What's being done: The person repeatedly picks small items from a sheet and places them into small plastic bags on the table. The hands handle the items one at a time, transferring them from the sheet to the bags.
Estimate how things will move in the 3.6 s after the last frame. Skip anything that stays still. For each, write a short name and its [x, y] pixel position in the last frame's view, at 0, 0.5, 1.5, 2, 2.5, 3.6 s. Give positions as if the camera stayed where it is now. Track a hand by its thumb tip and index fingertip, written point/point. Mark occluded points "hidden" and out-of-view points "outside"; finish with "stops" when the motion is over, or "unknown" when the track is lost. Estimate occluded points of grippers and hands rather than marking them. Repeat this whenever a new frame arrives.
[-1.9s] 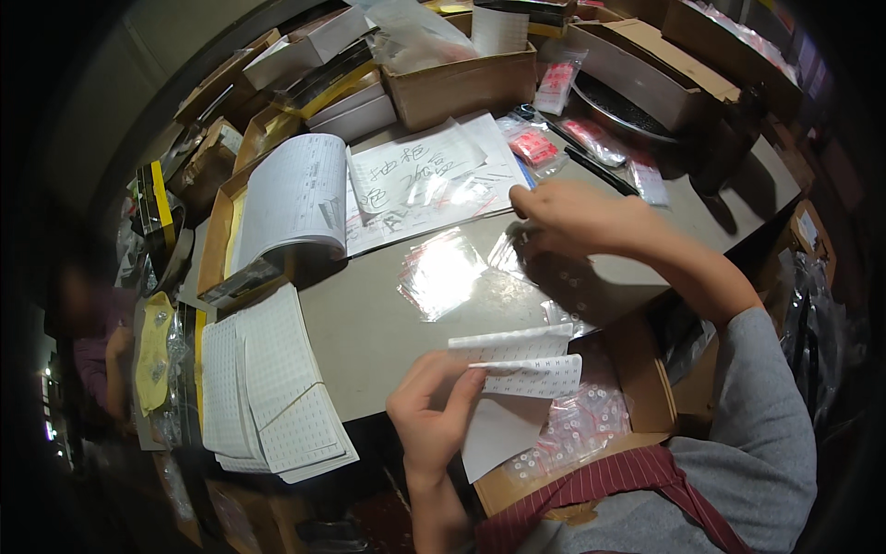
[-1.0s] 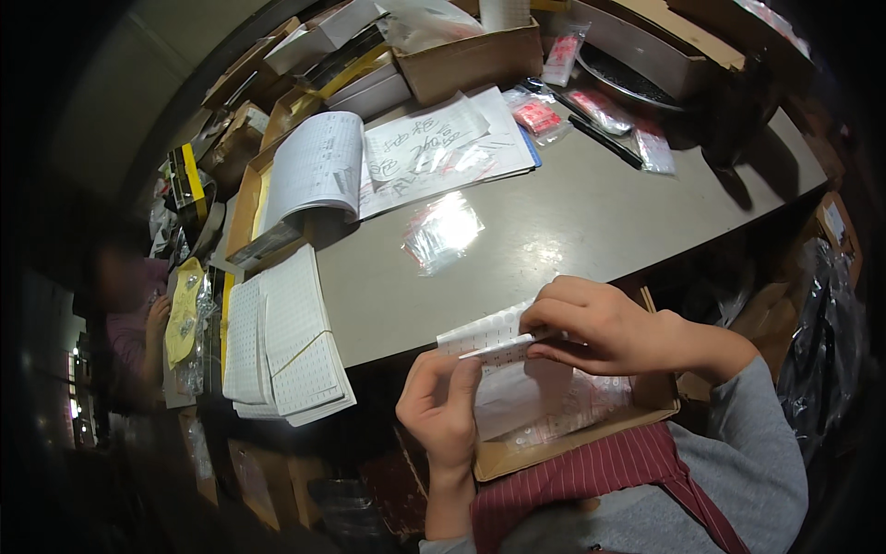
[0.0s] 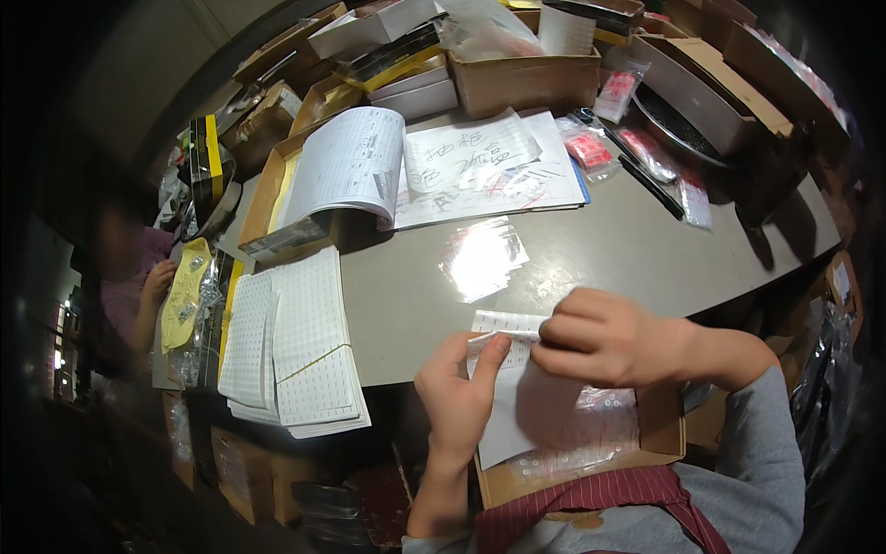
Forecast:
white sticker sheet: [523, 377] [528, 379] [529, 374] [547, 397] [549, 400] [555, 383]
small clear zip bag: hidden [513, 255] [566, 248] stops
left hand: [502, 342]/[495, 337] [508, 347]/[501, 342] [501, 354]/[499, 342] [496, 385]/[497, 363] [516, 409]/[514, 392] [533, 388]/[540, 371]
right hand: [574, 366]/[567, 354] [521, 245]/[527, 230] [547, 310]/[538, 284] [602, 350]/[558, 340] [634, 345]/[603, 325] [590, 354]/[577, 329]

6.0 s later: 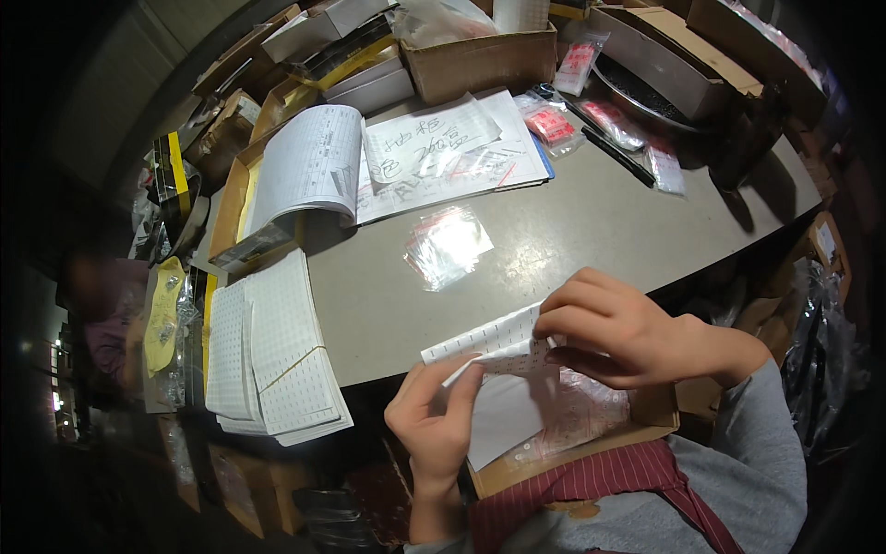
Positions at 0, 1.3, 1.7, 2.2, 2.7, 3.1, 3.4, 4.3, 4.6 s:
white sticker sheet: [498, 381] [485, 357] [483, 357] [484, 363] stops
small clear zip bag: hidden hidden hidden [547, 224] [547, 224] [547, 224] [547, 231] [553, 313] [553, 313]
small clear zip bag: hidden hidden [481, 236] [511, 228] stops
left hand: [475, 370]/[466, 356] [452, 335]/[443, 326] [450, 331]/[443, 324] [450, 338]/[443, 329] [450, 340]/[444, 333] [451, 338]/[444, 330] [450, 340]/[443, 332] [443, 342]/[438, 333] [443, 344]/[437, 335]
right hand: [567, 359]/[555, 335] [517, 225]/[521, 206] [476, 219]/[477, 200] [520, 298]/[505, 267] [528, 295]/[498, 268] [540, 316]/[525, 302] [567, 224]/[569, 220] [556, 253]/[555, 230] [561, 247]/[555, 232]

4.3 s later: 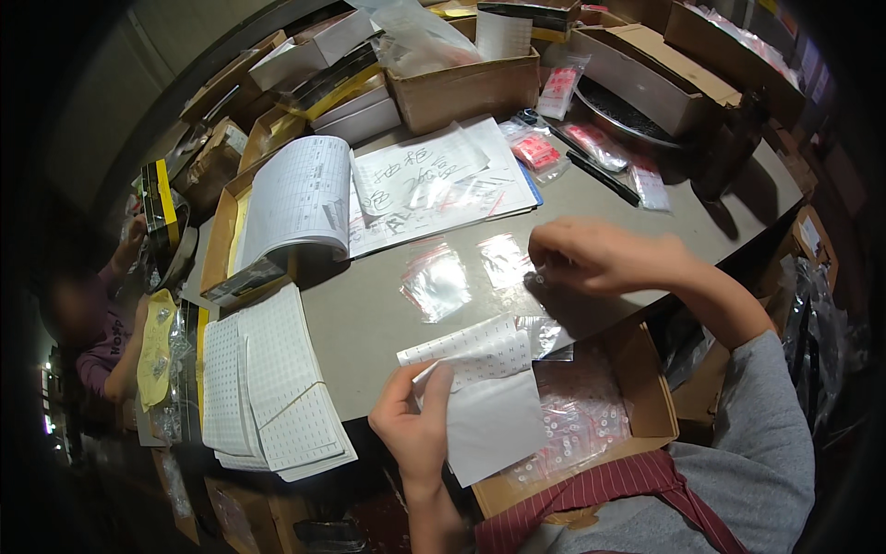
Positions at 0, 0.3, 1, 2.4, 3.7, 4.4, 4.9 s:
white sticker sheet: [487, 392] [488, 395] [483, 429] [533, 409] [513, 396] [521, 389] [520, 397]
small clear zip bag: [548, 337] [548, 337] [553, 370] hidden hidden hidden hidden
left hand: [442, 372]/[436, 363] [442, 375]/[436, 365] [431, 419]/[426, 406] [497, 386]/[488, 378] [486, 362]/[476, 354] [477, 365]/[474, 350] [480, 369]/[473, 359]
right hand: [548, 278]/[545, 256] [552, 272]/[545, 257] [601, 373]/[562, 360] [562, 357]/[548, 343] [555, 267]/[516, 259] [551, 250]/[554, 231] [522, 344]/[502, 325]

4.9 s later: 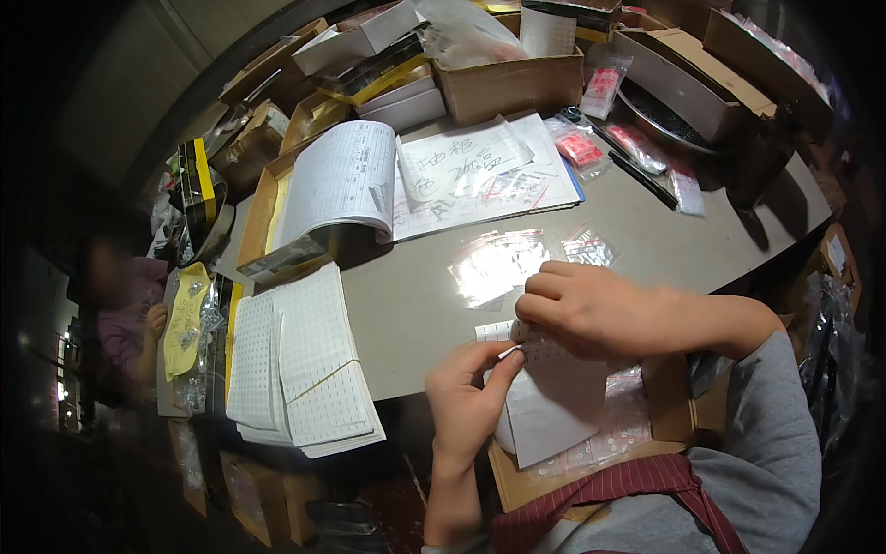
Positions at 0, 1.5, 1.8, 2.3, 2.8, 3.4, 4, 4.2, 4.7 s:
small clear zip bag: [588, 249] [590, 250] [598, 311] hidden hidden hidden hidden hidden hidden
small clear zip bag: hidden hidden hidden hidden [526, 261] [555, 250] [582, 240] stops
small clear zip bag: hidden hidden hidden hidden hidden [522, 259] [546, 247] stops
right hand: [557, 336]/[539, 315] [605, 250]/[610, 226] [616, 308]/[626, 276] [600, 342]/[593, 319] [543, 260]/[543, 245] [542, 257]/[537, 244] [541, 335]/[521, 314] [530, 340]/[520, 318] [596, 239]/[593, 229]

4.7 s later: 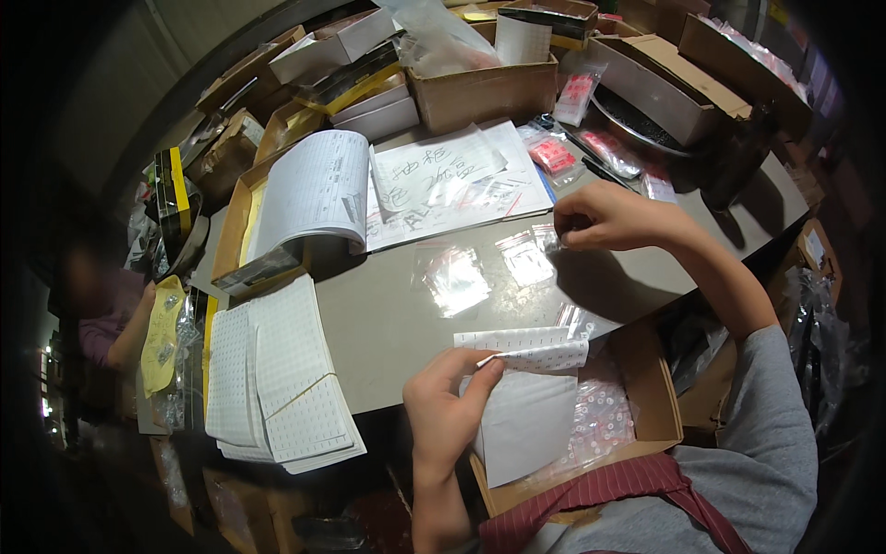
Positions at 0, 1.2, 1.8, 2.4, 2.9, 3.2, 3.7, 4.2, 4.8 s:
small clear zip bag: [552, 245] [572, 319] hidden hidden hidden hidden hidden hidden hidden
small clear zip bag: [523, 258] [545, 295] hidden hidden hidden hidden hidden hidden hidden
small clear zip bag: hidden hidden hidden hidden [502, 270] [521, 266] [540, 268] [544, 271] [549, 275]
small clear zip bag: hidden hidden hidden hidden hidden hidden [505, 272] [517, 253] [514, 252]
right hand: [572, 245]/[569, 235] [571, 291]/[575, 253] [552, 353]/[532, 335] [529, 313]/[517, 308] [538, 277]/[531, 269] [562, 275]/[557, 261] [572, 263]/[575, 241] [563, 296]/[543, 274] [546, 254]/[545, 235]

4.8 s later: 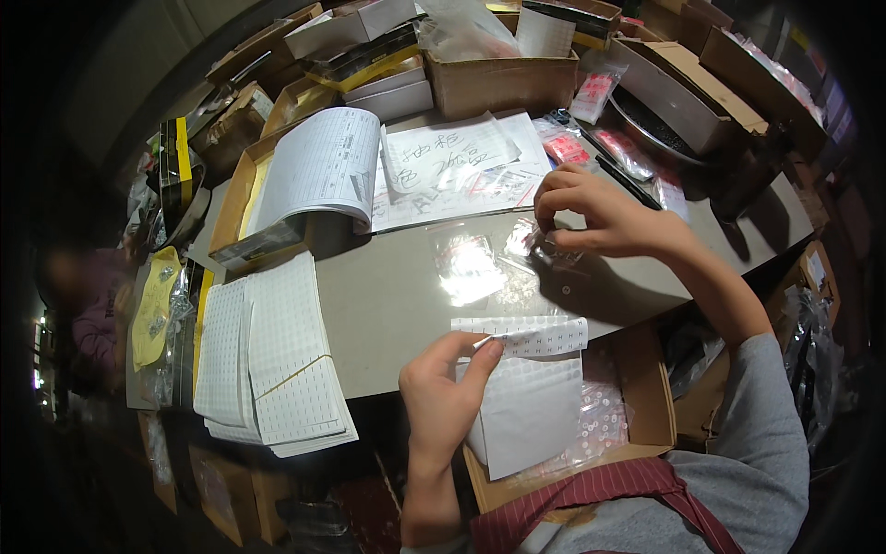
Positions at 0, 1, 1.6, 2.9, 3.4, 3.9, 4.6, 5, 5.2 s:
white sticker sheet: [529, 391] [528, 387] [523, 385] [527, 393] [520, 413] [520, 400] [528, 393] stops
small clear zip bag: [556, 270] [573, 286] [573, 286] [573, 286] [573, 286] [573, 285] [574, 284] [588, 318] [588, 318]
left hand: [493, 346]/[486, 340] [483, 347]/[477, 344] [479, 346]/[476, 343] [494, 364]/[490, 353] [497, 358]/[494, 351] [494, 358]/[493, 346] stops
right hand: [555, 248]/[555, 230] [786, 534]/[775, 515] [778, 520]/[775, 491] [493, 330]/[489, 311] [494, 349]/[491, 335] [522, 321]/[521, 307] [591, 292]/[597, 269] [568, 243]/[561, 232] [566, 243]/[560, 233]

